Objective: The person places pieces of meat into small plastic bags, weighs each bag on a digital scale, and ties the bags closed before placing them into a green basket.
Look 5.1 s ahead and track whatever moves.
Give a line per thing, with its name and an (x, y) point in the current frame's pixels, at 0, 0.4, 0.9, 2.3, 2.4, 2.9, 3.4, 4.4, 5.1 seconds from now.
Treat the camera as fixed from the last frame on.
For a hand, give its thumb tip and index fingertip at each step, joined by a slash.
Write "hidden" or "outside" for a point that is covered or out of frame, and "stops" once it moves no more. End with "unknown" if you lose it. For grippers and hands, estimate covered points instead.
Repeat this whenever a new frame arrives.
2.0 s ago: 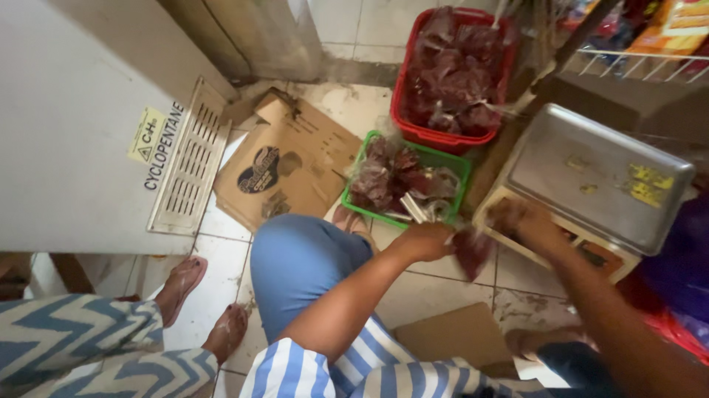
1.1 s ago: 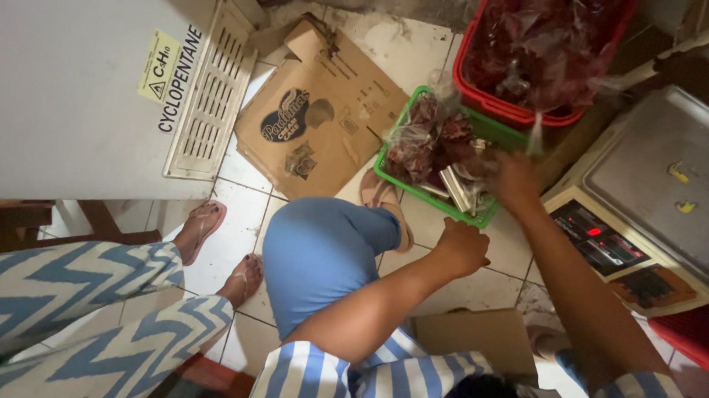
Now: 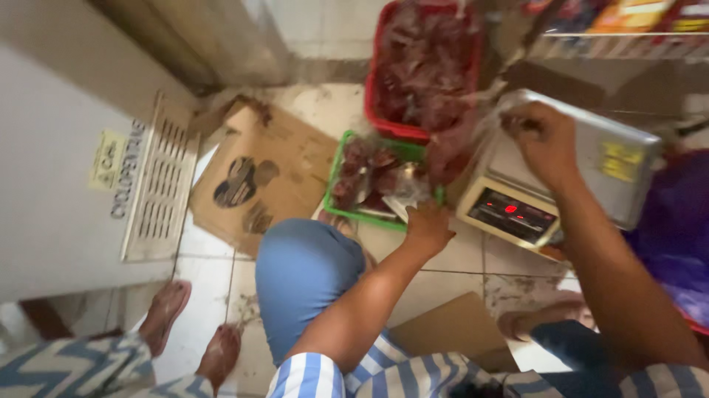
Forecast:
clear bag of red pieces: (452, 153) (582, 153) (600, 186) stops
open clear bag of red pieces: hidden hidden (390, 196) (373, 200) (373, 199) (375, 198) (499, 304) (496, 262) (518, 248)
left hand: (454, 235)/(441, 212) (495, 256)/(480, 237) (481, 259)/(464, 242) (372, 204)/(368, 197) (372, 203)/(367, 199) (386, 208)/(376, 196) (490, 223)/(479, 233) (510, 231)/(515, 233) (509, 230)/(512, 216)
right hand: (511, 124)/(509, 120) (569, 219)/(572, 201) (599, 271)/(603, 249) (523, 243)/(520, 219) (517, 241)/(515, 220) (498, 263)/(492, 241) (494, 249)/(497, 218) (520, 247)/(528, 232) (557, 226)/(542, 227)

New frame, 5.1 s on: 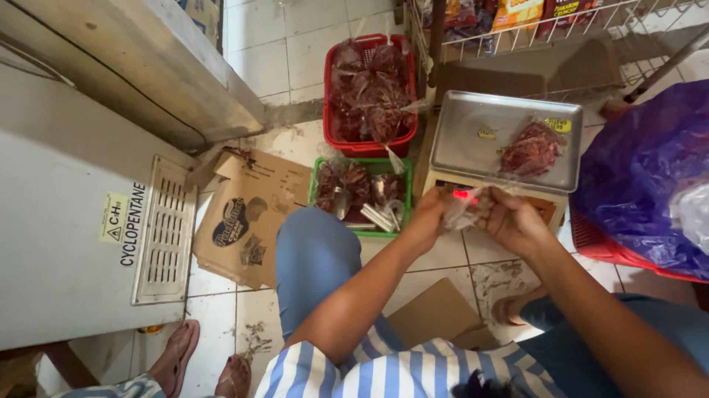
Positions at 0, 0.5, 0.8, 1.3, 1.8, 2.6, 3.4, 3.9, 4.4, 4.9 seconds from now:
open clear bag of red pieces: (462, 212) (468, 217) (457, 213) (471, 205) (506, 197) (479, 208) (478, 209) (481, 209) (477, 220) (473, 219)
left hand: (455, 200)/(457, 189) (457, 203)/(460, 204) (457, 201)/(459, 205) (440, 188)/(442, 188) (470, 214)/(471, 194) (459, 209)/(460, 195) (450, 207)/(456, 191) (457, 212)/(460, 199) (476, 229)/(482, 207) (463, 216)/(475, 209)
right hand: (493, 187)/(481, 191) (488, 204)/(488, 191) (474, 218)/(471, 207) (505, 197)/(502, 197) (542, 170)/(533, 166) (507, 208)/(502, 207) (496, 212)/(493, 205) (521, 203)/(521, 202) (492, 218)/(486, 206) (499, 205)/(498, 196)

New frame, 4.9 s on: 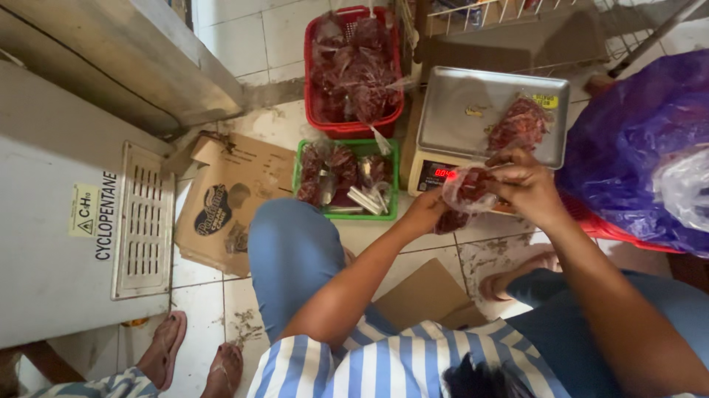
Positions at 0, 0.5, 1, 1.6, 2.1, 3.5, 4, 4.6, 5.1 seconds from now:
clear bag of red pieces: (518, 127) (518, 127) (518, 127) (518, 127) (519, 133) (451, 213) (461, 177) (459, 201) (462, 190)
open clear bag of red pieces: (462, 201) (459, 198) (414, 178) (375, 178) (364, 189) stops
small bunch of loose red strips: (487, 175) (492, 177) (573, 132) (572, 128) (590, 132) (494, 157) (478, 161) hidden hidden
left hand: (452, 198)/(463, 191) (445, 196)/(456, 185) (407, 178)/(417, 171) (375, 177)/(367, 167) (464, 163)/(461, 154) (467, 160)/(477, 164) (443, 154)/(454, 158) (465, 180)/(470, 185) (456, 169)/(463, 177)
right hand: (488, 187)/(486, 177) (501, 178)/(501, 165) (582, 139)/(586, 140) (582, 137)/(585, 137) (594, 139)/(597, 141) (511, 162)/(511, 153) (488, 169)/(488, 160) (466, 193)/(470, 180) (476, 187)/(469, 180)

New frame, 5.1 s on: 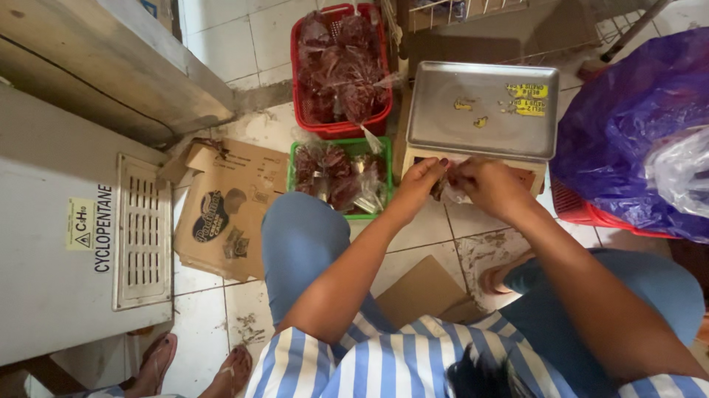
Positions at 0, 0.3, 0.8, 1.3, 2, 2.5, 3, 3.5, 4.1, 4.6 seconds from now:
clear bag of red pieces: (450, 186) (446, 190) (459, 190) (496, 115) (482, 116) (470, 138) (459, 222) (456, 211) (444, 228) (431, 239)
left hand: (442, 166)/(449, 173) (440, 165)/(448, 170) (432, 159)/(438, 172) (420, 168)/(425, 177) (417, 185)/(418, 185) (434, 212)/(413, 173) (451, 199)/(456, 197) (450, 195)/(452, 178) (455, 192)/(458, 202) (457, 210)/(452, 220)
right hand: (462, 182)/(455, 175) (466, 166)/(462, 153) (489, 162)/(486, 150) (489, 154)/(495, 145) (487, 176)/(496, 187) (463, 167)/(461, 175) (509, 144)/(500, 145) (465, 172)/(459, 172) (526, 127)/(521, 114) (592, 102)/(582, 104)

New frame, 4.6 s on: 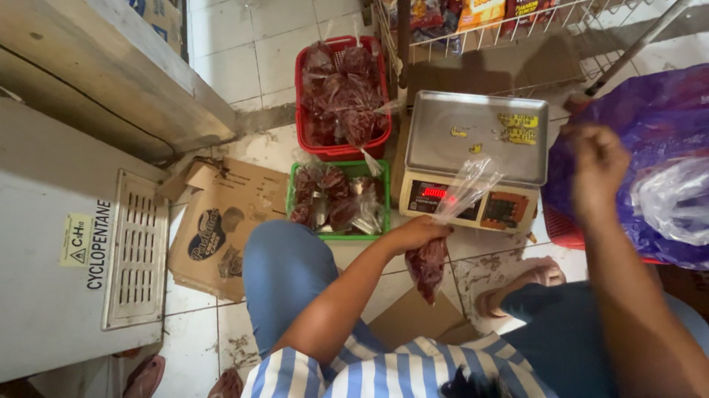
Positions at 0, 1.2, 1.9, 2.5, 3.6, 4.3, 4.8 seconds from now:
clear bag of red pieces: (427, 261) (458, 214) (433, 219) (441, 230) (456, 218) (458, 222) (444, 220)
left hand: (452, 233)/(447, 242) (403, 197)/(401, 189) (423, 204)/(424, 198) (436, 217)/(438, 204) (442, 214)/(445, 198) (452, 202)/(459, 188) (446, 195)/(448, 194)
right hand: (578, 134)/(568, 136) (453, 200)/(448, 200) (446, 223)/(436, 204) (455, 217)/(450, 206) (454, 208)/(457, 192) (464, 200)/(468, 196) (460, 224)/(460, 207)

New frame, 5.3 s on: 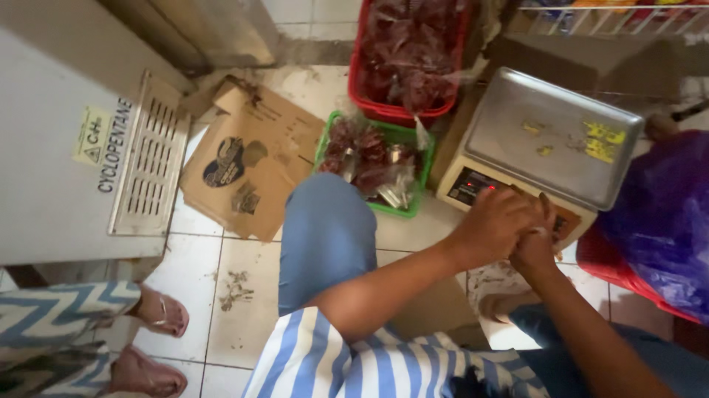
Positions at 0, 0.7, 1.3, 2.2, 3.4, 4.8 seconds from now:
clear bag of red pieces: (521, 238) (452, 227) (443, 58) stops
clear bag of red pieces: (369, 145) (369, 145) (369, 145) (379, 143) (567, 156) (489, 247)
left hand: (522, 231)/(534, 221) (441, 185)/(432, 183) (387, 172)/(374, 166) (412, 202)/(397, 197) (492, 223)/(475, 209) (516, 229)/(522, 226)
right hand: (500, 227)/(503, 202) (457, 204)/(442, 215) (417, 150)/(409, 140) (379, 148)/(376, 139) (572, 234)/(566, 212) (523, 203)/(516, 193)

